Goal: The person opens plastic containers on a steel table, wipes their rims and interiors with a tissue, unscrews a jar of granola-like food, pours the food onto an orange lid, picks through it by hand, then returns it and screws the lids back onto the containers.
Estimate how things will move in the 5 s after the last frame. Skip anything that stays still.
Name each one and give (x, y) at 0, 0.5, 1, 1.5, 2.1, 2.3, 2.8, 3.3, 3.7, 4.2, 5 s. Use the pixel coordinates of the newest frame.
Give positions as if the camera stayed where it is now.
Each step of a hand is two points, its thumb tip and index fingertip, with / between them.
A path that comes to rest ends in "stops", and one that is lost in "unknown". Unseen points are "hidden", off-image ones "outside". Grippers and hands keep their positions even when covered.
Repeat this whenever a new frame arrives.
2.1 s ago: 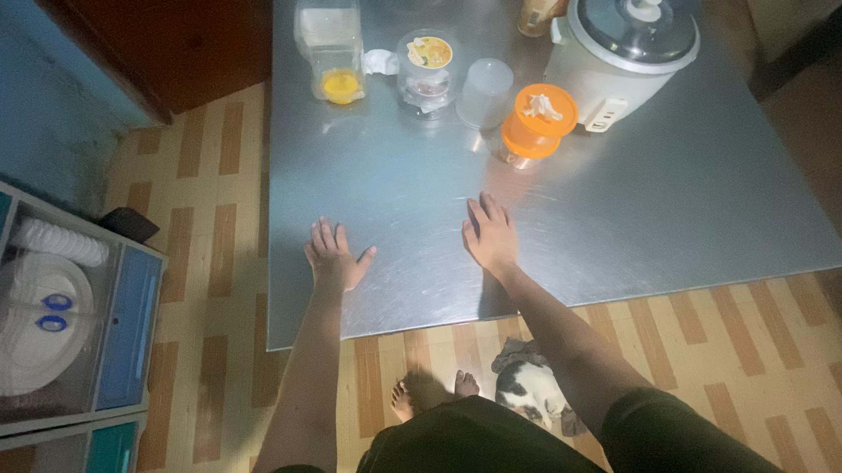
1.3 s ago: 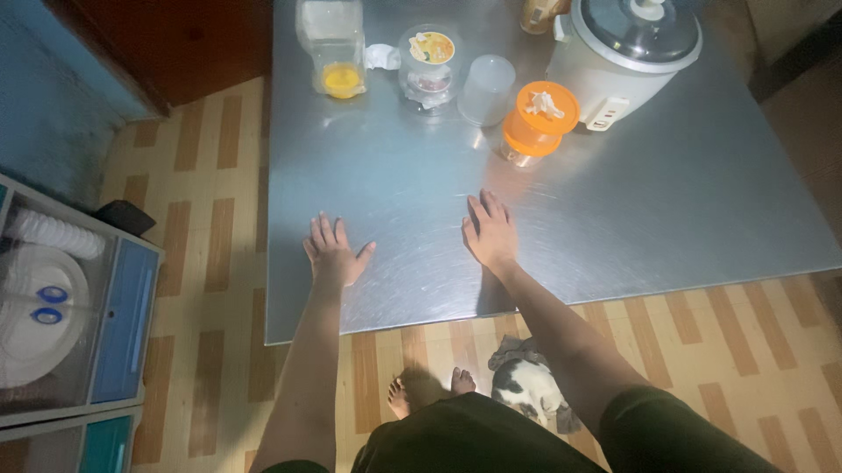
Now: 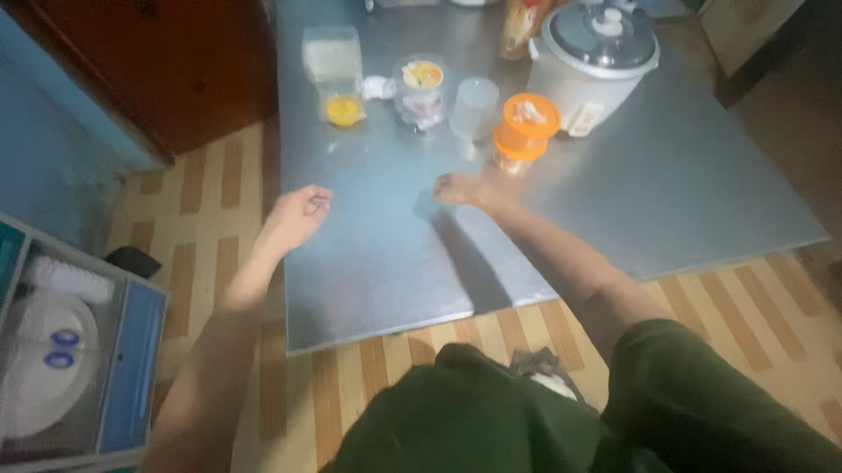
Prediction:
clear square container with yellow lid: (335, 75) (335, 75) (339, 77) (329, 62) outside outside hidden hidden hidden hidden hidden
left hand: (322, 209)/(327, 198) (344, 137)/(300, 89) (348, 102)/(310, 69) (337, 109)/(321, 74) (110, 92)/outside outside outside unknown
right hand: (434, 201)/(433, 196) (379, 168)/(396, 134) (349, 144)/(371, 96) (338, 106)/(372, 73) (38, 12)/outside outside outside unknown

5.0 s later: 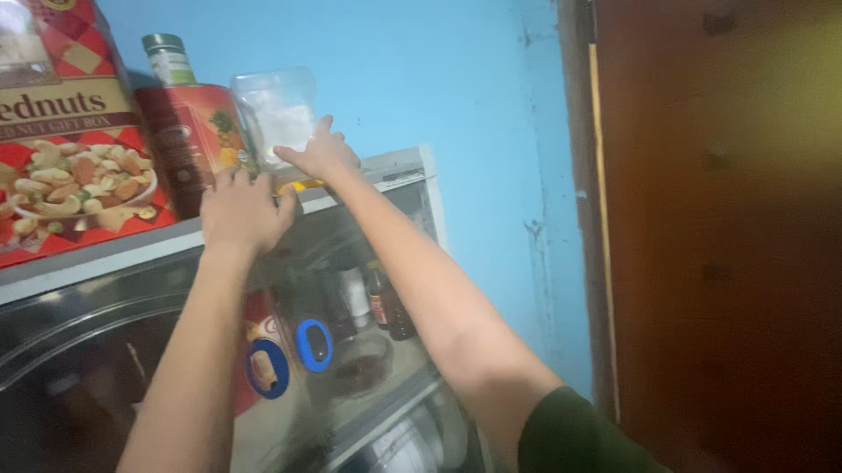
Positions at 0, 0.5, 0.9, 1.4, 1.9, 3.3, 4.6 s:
clear square container with yellow lid: (280, 127) (298, 180) hidden hidden hidden hidden hidden
left hand: (290, 193)/(264, 181) (363, 253)/(358, 229) outside outside unknown
right hand: (276, 152)/(331, 117) (405, 204)/(406, 194) outside outside unknown

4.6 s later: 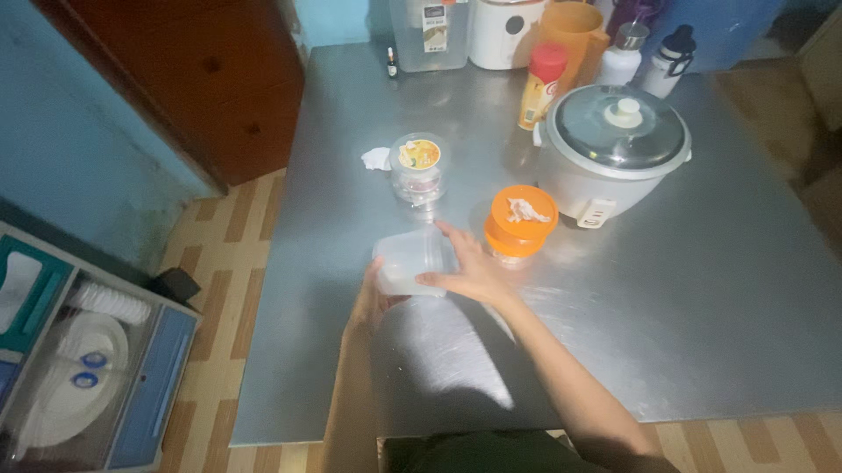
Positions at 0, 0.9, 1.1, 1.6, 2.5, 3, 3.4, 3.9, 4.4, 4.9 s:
clear round plastic tub: (413, 261) (385, 292) (382, 291) (351, 263) (386, 280) (338, 259) (359, 247) (407, 242) (437, 229) (475, 244)
clear round plastic tub: hidden (416, 289) (414, 290) (378, 262) (410, 281) (455, 253) (442, 265) (443, 258) stops
crumpled white tissue: (526, 212) (526, 212) (526, 212) (526, 212) (526, 212) (526, 212) (526, 212) (523, 211) (534, 218) (505, 221)
left hand: (379, 260)/(393, 259) (393, 326)/(386, 260) (386, 324)/(382, 256) (364, 293)/(352, 232) (389, 311)/(365, 257) (341, 265)/(325, 240) (334, 251)/(361, 242) (366, 235)/(402, 230) (392, 226)/(420, 214) (447, 229)/(472, 225)
right hand: (422, 282)/(441, 221) (406, 306)/(435, 256) (409, 301)/(436, 256) (386, 263)/(389, 269) (436, 267)/(432, 275) (461, 274)/(463, 271) (460, 269)/(462, 258) (520, 227)/(519, 217) (540, 224)/(537, 217) (478, 254)/(462, 240)

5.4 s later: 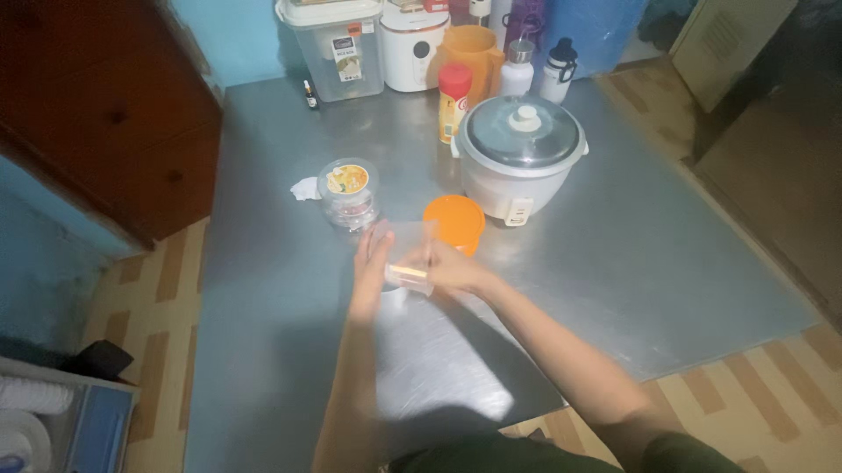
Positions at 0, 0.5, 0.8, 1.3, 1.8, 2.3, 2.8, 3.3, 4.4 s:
clear round plastic tub: (403, 256) (392, 256) (381, 268) (355, 289) (330, 301) (320, 310) (307, 305) (319, 307) (320, 288)
crumpled white tissue: (402, 234) (369, 242) (359, 262) (342, 297) (313, 300) (296, 291) (279, 282) (299, 293) (328, 287)
left hand: (385, 234)/(382, 219) (386, 243)/(374, 220) (374, 249)/(368, 228) (349, 275)/(340, 250) (318, 270)/(333, 262) (316, 285)/(310, 268) (300, 279)/(301, 270) (311, 280)/(310, 273) (307, 267)/(300, 251)
right hand: (406, 269)/(400, 264) (404, 273)/(377, 250) (385, 295)/(368, 280) (373, 290)/(356, 282) (350, 322)/(326, 295) (337, 328)/(319, 302) (305, 308)/(298, 280) (315, 329)/(304, 316) (366, 273)/(330, 268)

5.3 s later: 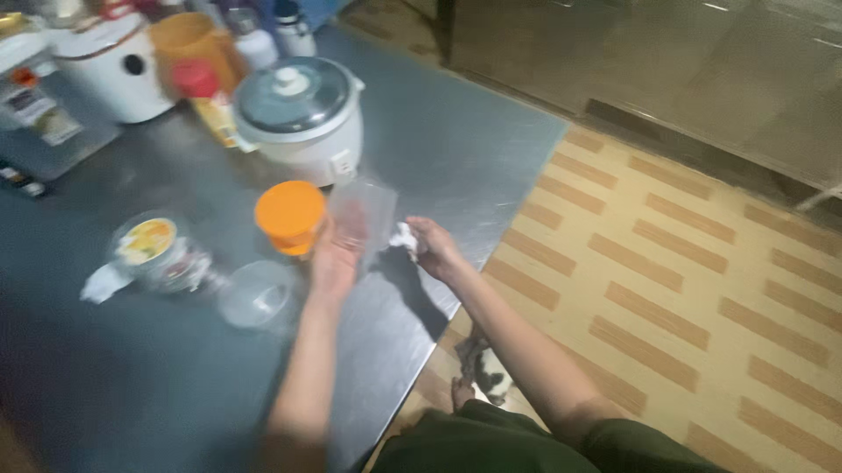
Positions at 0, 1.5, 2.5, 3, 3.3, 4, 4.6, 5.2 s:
clear round plastic tub: (360, 218) (385, 193) (355, 217) stops
clear round plastic tub: (257, 296) (257, 296) (258, 296) (244, 315) (231, 320) (230, 314) (232, 288) (247, 301)
crumpled white tissue: (403, 238) (403, 171) (250, 305) (228, 308) (230, 300) (232, 301) (235, 302) (280, 289)
left hand: (331, 218)/(344, 204) (368, 234)/(367, 208) (282, 322)/(213, 290) (262, 350)/(197, 298) (250, 350)/(177, 306) (251, 348)/(198, 296) (216, 300)/(187, 274) (269, 312)/(202, 282)
right hand: (412, 219)/(402, 219) (415, 172)/(393, 166) (265, 314)/(260, 304) (258, 332)/(227, 321) (253, 322)/(231, 299) (258, 328)/(244, 332) (246, 284)/(235, 291) (282, 259)/(268, 270)

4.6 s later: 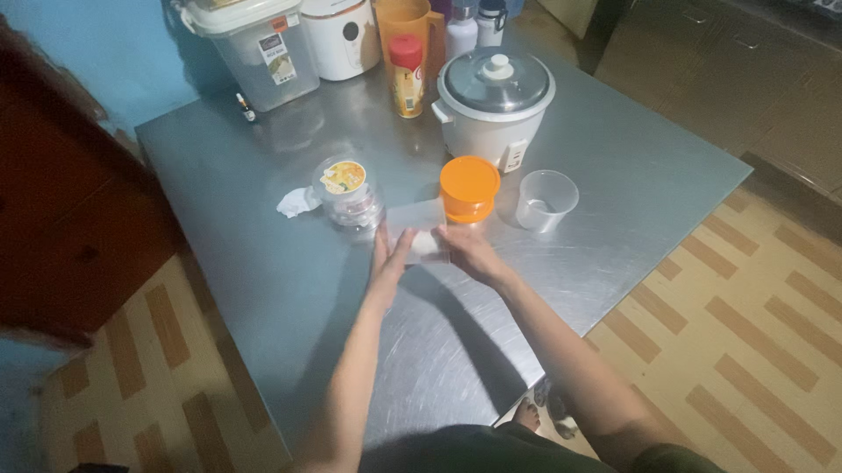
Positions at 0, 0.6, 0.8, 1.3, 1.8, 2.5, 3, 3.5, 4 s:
clear round plastic tub: (416, 233) (428, 247) (423, 242) (447, 259) (427, 261) (407, 246) (409, 243) (414, 237) (417, 243)
crumpled white tissue: (424, 243) (449, 246) (427, 258) (426, 251) (424, 245) (423, 233) (413, 253) (437, 228) (451, 211)
left hand: (414, 236)/(387, 210) (447, 261)/(407, 219) (423, 245)/(402, 228) (416, 240)/(433, 246) (390, 247)/(417, 245) (406, 245)/(385, 222) (397, 238)/(398, 232) (425, 259)/(375, 220) (436, 265)/(390, 211)
right hand: (441, 230)/(422, 235) (460, 220)/(442, 227) (436, 236)/(424, 240) (423, 267)/(417, 250) (423, 282)/(415, 265) (449, 222)/(433, 226) (429, 262)/(420, 253) (445, 229)/(439, 226) (466, 236)/(461, 221)

